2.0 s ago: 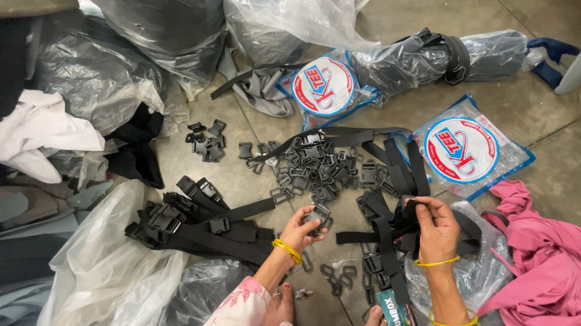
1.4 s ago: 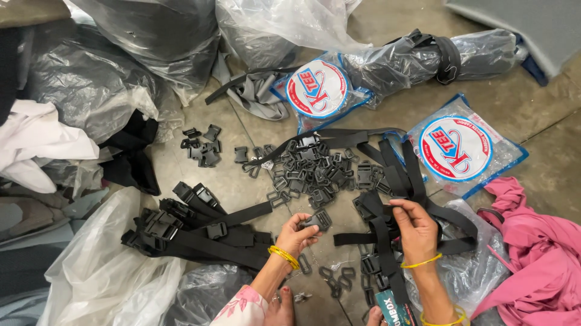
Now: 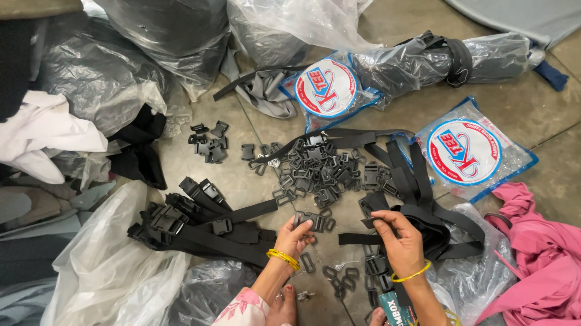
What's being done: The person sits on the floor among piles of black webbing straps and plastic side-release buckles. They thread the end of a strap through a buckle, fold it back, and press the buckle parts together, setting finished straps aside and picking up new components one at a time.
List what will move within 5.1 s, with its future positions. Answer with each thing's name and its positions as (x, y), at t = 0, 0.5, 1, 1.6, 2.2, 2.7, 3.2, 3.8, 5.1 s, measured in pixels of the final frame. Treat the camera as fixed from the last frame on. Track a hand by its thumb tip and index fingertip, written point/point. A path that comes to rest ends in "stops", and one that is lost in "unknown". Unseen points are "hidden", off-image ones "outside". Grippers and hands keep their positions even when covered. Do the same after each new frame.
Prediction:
black plastic side-release buckle: (308, 220) (304, 219) (300, 217) (317, 221) (326, 228) (329, 226) (325, 225) hidden (326, 236)
black webbing strap: (389, 223) (387, 225) (394, 225) (362, 232) (333, 247) (340, 245) (338, 246) (362, 236) (348, 228)
left hand: (309, 222)/(308, 221) (304, 221)/(302, 218) (301, 218)/(298, 216) (317, 221)/(319, 219) (328, 227)/(330, 225) (326, 224)/(327, 221) (325, 226)/(323, 218) (331, 257)/(336, 243) (331, 243)/(325, 234)
right hand: (376, 223)/(374, 215) (377, 226)/(375, 218) (381, 225)/(378, 217) (367, 224)/(365, 218) (353, 231)/(349, 227) (348, 236)/(343, 227) (344, 238)/(339, 227) (327, 260)/(328, 253) (339, 247)/(345, 242)

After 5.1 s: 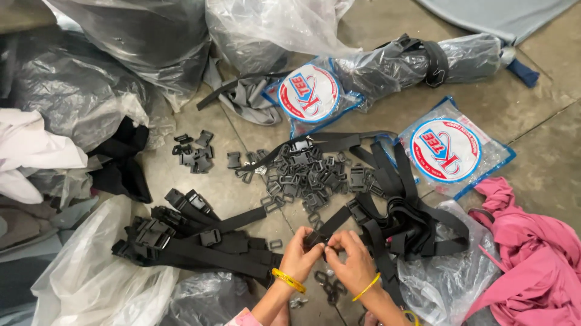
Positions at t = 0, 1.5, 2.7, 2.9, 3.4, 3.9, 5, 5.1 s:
black plastic side-release buckle: (315, 241) (320, 249) (189, 238) (155, 243) (136, 255) stops
black webbing strap: (336, 231) (333, 248) (236, 259) (228, 253) (221, 245) stops
black webbing strap: hidden hidden hidden hidden (380, 224) (376, 242) (351, 243) (350, 242)
left hand: (322, 246)/(316, 239) (318, 243)/(312, 235) (190, 238)/(190, 237) (166, 244)/(162, 239) (275, 216)/(272, 203) (334, 194)/(336, 182) (332, 212)/(334, 203) (333, 213)/(334, 204)
right hand: (329, 250)/(335, 245) (320, 260)/(326, 239) (298, 286)/(293, 271) (318, 257)/(316, 246) (376, 216)/(382, 211) (369, 233)/(367, 227) (353, 232)/(352, 225) (352, 234)/(352, 226)

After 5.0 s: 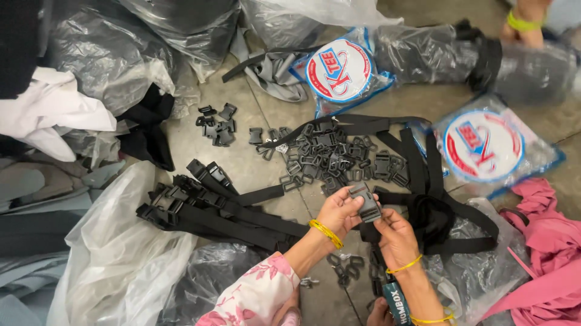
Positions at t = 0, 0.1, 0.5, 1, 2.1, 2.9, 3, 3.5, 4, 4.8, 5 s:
black plastic side-release buckle: (365, 203) (364, 204) (358, 208) (358, 206) (355, 206) (355, 207) (355, 208) (355, 211) (360, 214) (360, 226) (362, 227)
black webbing strap: (374, 232) (373, 231) (371, 234) (376, 228) (377, 225) (374, 225) (373, 225) stops
left hand: (360, 198)/(363, 189) (360, 199)/(363, 190) (356, 204)/(356, 196) (360, 212)/(359, 201) (356, 210)/(357, 202) (357, 211)/(357, 203) (358, 212)/(357, 203) (359, 214)/(355, 204) (360, 220)/(358, 209) (355, 226)/(357, 215) (355, 225)/(356, 216)
right hand: (377, 221)/(378, 214) (376, 223)/(377, 215) (374, 223)/(371, 212) (364, 231)/(362, 225) (387, 226)/(387, 213) (375, 224)/(385, 226) (372, 225)/(381, 226) (371, 226)/(373, 217) (369, 224)/(375, 222) (370, 225)/(371, 222) (369, 225)/(369, 222)

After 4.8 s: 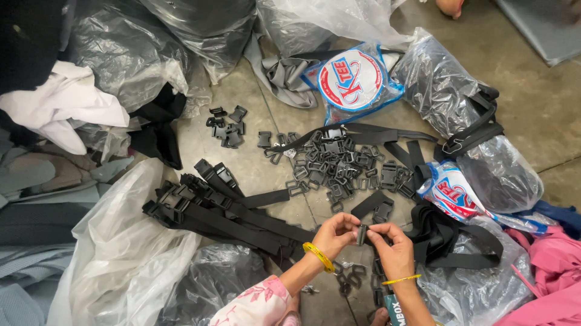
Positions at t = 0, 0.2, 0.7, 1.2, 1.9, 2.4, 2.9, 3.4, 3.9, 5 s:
black plastic side-release buckle: (361, 235) (363, 235) (362, 236) (353, 235) (190, 200) (184, 202) stops
black webbing strap: (371, 228) (375, 229) (373, 243) (363, 248) (249, 235) (241, 227) stops
black plastic side-release buckle: (382, 211) (382, 211) (382, 211) (382, 211) (382, 211) (382, 211) (384, 203) (372, 219) (370, 226) (374, 235)
black webbing strap: hidden hidden hidden hidden hidden (388, 263) (392, 273) (382, 265) (387, 259) (373, 271)
left hand: (356, 234)/(358, 224) (356, 234)/(357, 224) (351, 231)/(350, 218) (337, 224)/(340, 221) (196, 194)/(194, 190) (304, 201)/(303, 187) (384, 226)/(388, 208) (358, 208)/(364, 212) (362, 240)/(360, 218) (370, 239)/(371, 216)
right hand: (371, 234)/(372, 231) (370, 234)/(370, 231) (356, 248)/(369, 229) (348, 249)/(365, 233) (311, 279)/(308, 264) (388, 240)/(391, 234) (395, 255)/(398, 253) (392, 256)/(389, 256) (410, 243)/(404, 233) (384, 250)/(389, 244)

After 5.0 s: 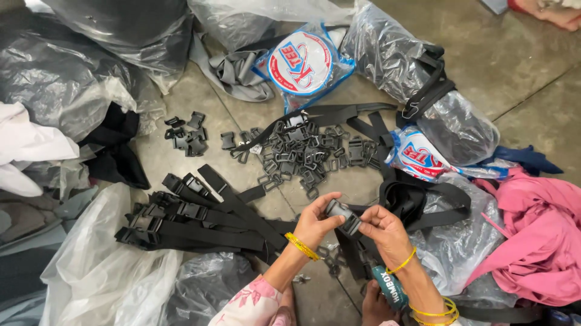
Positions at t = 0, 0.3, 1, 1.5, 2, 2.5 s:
black plastic side-release buckle: (342, 216) (340, 217) (344, 225) (331, 219) stops
left hand: (343, 218)/(341, 195) (341, 219)/(338, 195) (338, 220)/(340, 217) (335, 221)/(328, 209) (329, 220)/(325, 205) (327, 218)/(323, 204)
right hand: (360, 225)/(364, 219) (357, 227)/(361, 221) (349, 227)/(354, 221) (346, 231)/(341, 216) (345, 233)/(341, 225) (341, 234)/(339, 210)

